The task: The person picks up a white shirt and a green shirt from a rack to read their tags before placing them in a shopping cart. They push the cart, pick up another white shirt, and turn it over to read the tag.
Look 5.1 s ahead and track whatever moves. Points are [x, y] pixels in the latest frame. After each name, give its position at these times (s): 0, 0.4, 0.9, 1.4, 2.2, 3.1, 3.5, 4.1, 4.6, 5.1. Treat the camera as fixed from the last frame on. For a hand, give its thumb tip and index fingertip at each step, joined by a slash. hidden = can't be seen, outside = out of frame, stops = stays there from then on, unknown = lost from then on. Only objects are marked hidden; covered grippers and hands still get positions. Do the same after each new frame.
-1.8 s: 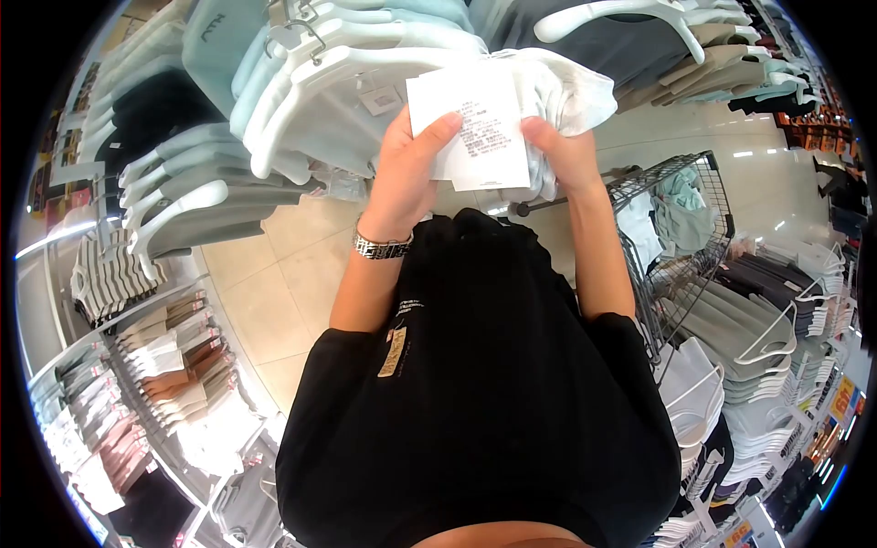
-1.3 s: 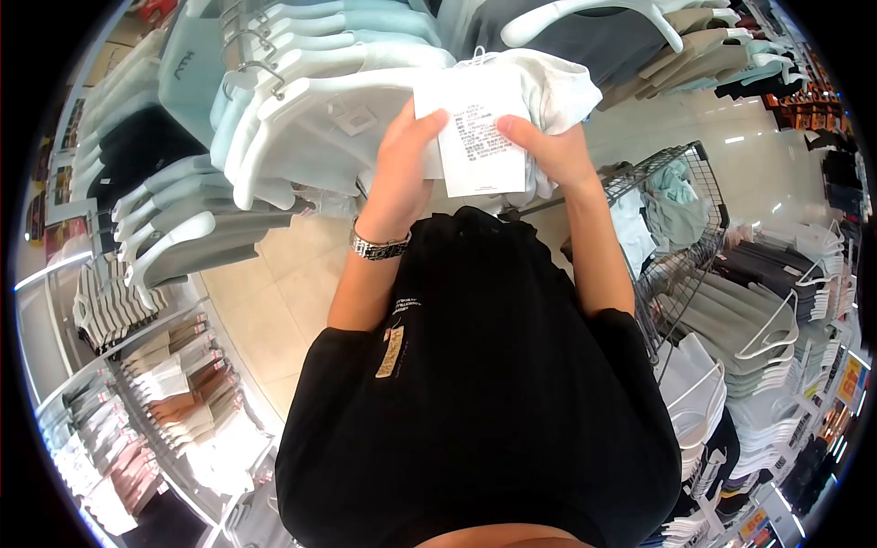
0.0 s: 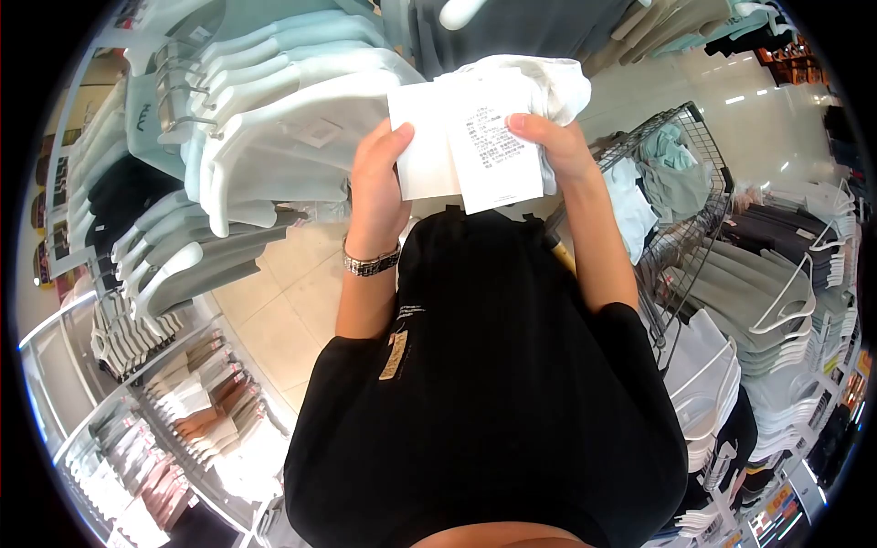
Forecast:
white T-shirt with tags: [534, 96] [562, 114] [552, 121] [550, 134] [561, 156] [552, 154] [529, 156] [477, 157] [405, 171] [427, 153]
left hand: [403, 123]/[430, 108] [404, 133]/[447, 113] [446, 146]/[486, 123] [458, 167]/[494, 145] [484, 175]/[484, 158] [484, 184]/[478, 149] [461, 175]/[438, 142] [333, 167]/[365, 151] [334, 204]/[346, 179] [379, 172]/[378, 117]
right hand: [514, 120]/[496, 78] [533, 138]/[523, 91] [512, 150]/[511, 115] [516, 164]/[516, 116] [535, 179]/[528, 130] [527, 174]/[522, 126] [502, 200]/[495, 135] [445, 199]/[432, 134] [397, 196]/[407, 119] [432, 216]/[404, 124]

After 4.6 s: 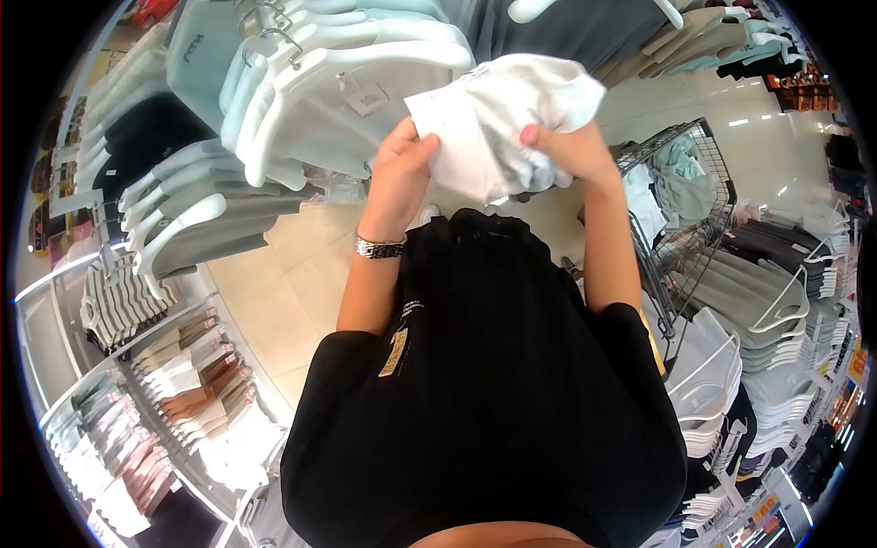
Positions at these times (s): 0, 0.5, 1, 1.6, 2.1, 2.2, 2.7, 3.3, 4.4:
white T-shirt with tags: [515, 121] [543, 108] [533, 99] [496, 81] [482, 68] [496, 69] [549, 85] [517, 82] [478, 99]
left hand: [437, 140]/[447, 122] [473, 125]/[474, 77] [403, 35]/[421, 14] outside [296, 3]/outside outside [507, 77]/[512, 89] [436, 77]/[489, 62] [410, 75]/[422, 51]
right hand: [517, 137]/[519, 80] [569, 149]/[561, 73] [638, 85]/[650, 52] [682, 54]/[663, 45] [687, 28]/[651, 9] [699, 11]/outside outside [624, 39]/[567, 21] [554, 66]/[545, 47]

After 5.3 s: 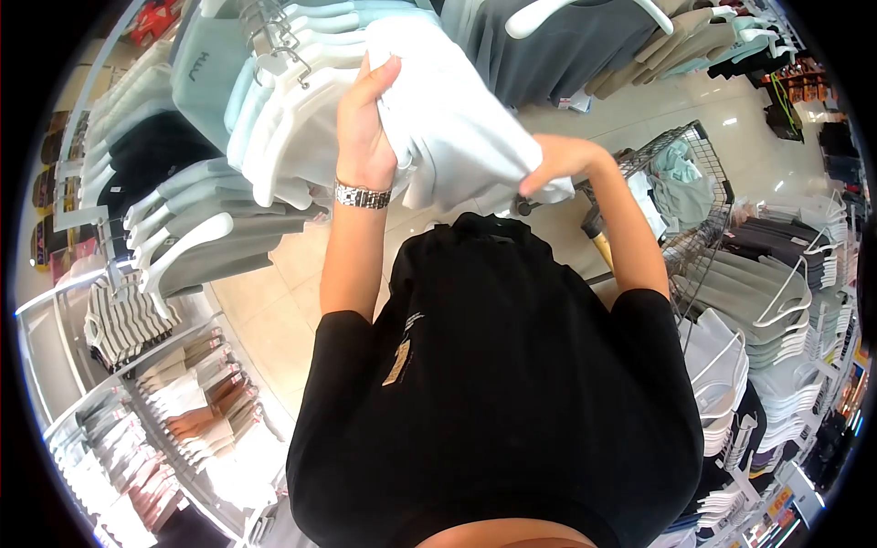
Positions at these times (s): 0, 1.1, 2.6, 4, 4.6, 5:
white T-shirt with tags: [455, 123] [575, 110] [502, 112] [467, 115] [477, 145] [470, 130]
left hand: [392, 64]/[403, 38] [543, 127]/[550, 118] [463, 115]/[468, 91] [424, 111]/[439, 92] [408, 131]/[449, 107] [433, 141]/[451, 98]
right hand: [524, 180]/[503, 149] outside [580, 55]/[574, 74] [558, 82]/[531, 87] [583, 92]/[532, 83] [566, 113]/[513, 118]

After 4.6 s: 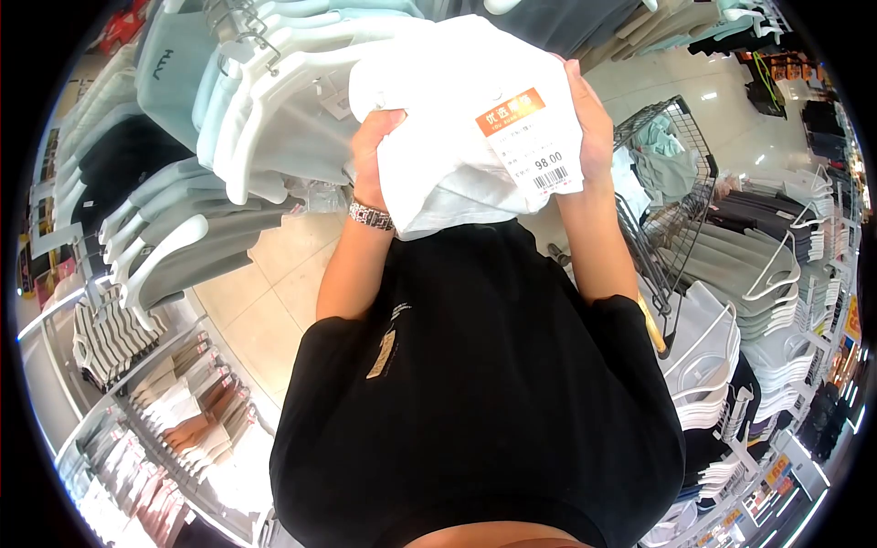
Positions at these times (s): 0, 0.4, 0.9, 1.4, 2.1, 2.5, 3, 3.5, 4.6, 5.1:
white T-shirt with tags: [463, 123] [454, 108] [449, 118] [445, 114] [438, 47] [399, 165] [419, 186] [443, 139] stops
left hand: [387, 112]/[430, 85] [415, 121]/[433, 75] [432, 100]/[453, 88] [464, 83]/[484, 73] [430, 61]/[473, 64] [417, 69]/[477, 77] [484, 132]/[489, 94] [331, 157]/[362, 140] [333, 138]/[344, 112] [318, 101]/[332, 84]
right hand: [578, 65]/[523, 56] [559, 88]/[500, 94] [468, 143]/[431, 80] [471, 191]/[468, 163] [384, 154]/[361, 115] [470, 165]/[461, 150] [490, 140]/[480, 124] [517, 123]/[498, 92] [554, 161]/[546, 145] [542, 144]/[520, 125]

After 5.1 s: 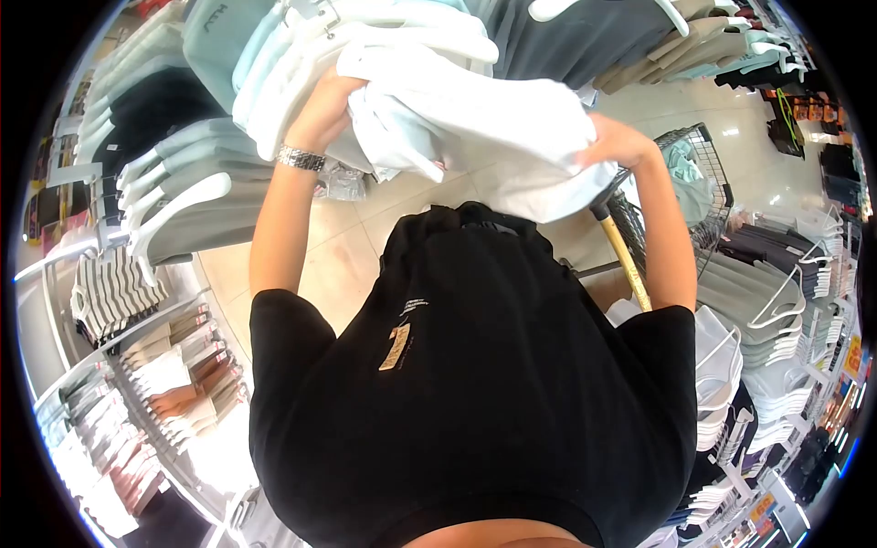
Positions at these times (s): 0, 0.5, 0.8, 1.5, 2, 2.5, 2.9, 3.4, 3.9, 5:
white T-shirt with tags: [480, 126] [482, 123] [484, 99] [506, 87] [529, 81] [531, 83] [542, 68] [538, 76] [553, 69] [433, 99]
left hand: [371, 69]/[384, 57] [372, 97]/[379, 63] [386, 61]/[393, 42] [420, 67]/[431, 56] [439, 79]/[445, 64] [392, 24]/[415, 21] [403, 1]/[438, 9] outside outside [254, 62]/[272, 43]
right hand: [577, 140]/[556, 122] [614, 111]/[592, 88] [614, 135]/[604, 119] [614, 83]/[601, 69] [631, 111]/[620, 95] [669, 81]/[648, 52] [688, 70]/[655, 47] [684, 64]/[670, 56] [732, 113]/[714, 84] [676, 68]/[654, 45]

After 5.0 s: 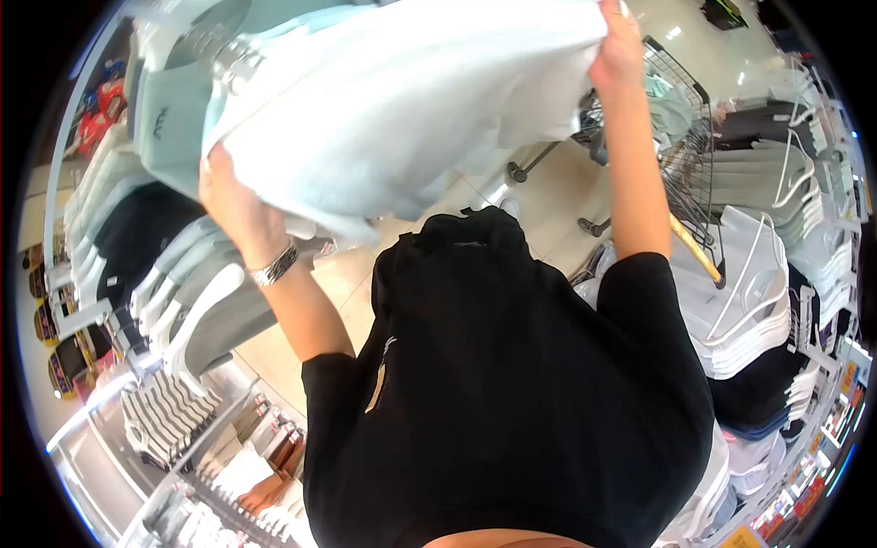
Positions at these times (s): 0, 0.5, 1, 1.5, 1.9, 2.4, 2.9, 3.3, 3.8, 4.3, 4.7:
white T-shirt with tags: [411, 110] [577, 18] [725, 24] [748, 105] [555, 163] stops
shopping cart with yellow handle: [660, 144] [660, 144] [684, 141] [670, 160] [666, 142] [647, 138] [609, 158] [579, 183] [526, 245] [466, 312] [421, 349]
left hand: [219, 144]/[229, 120] outside unknown

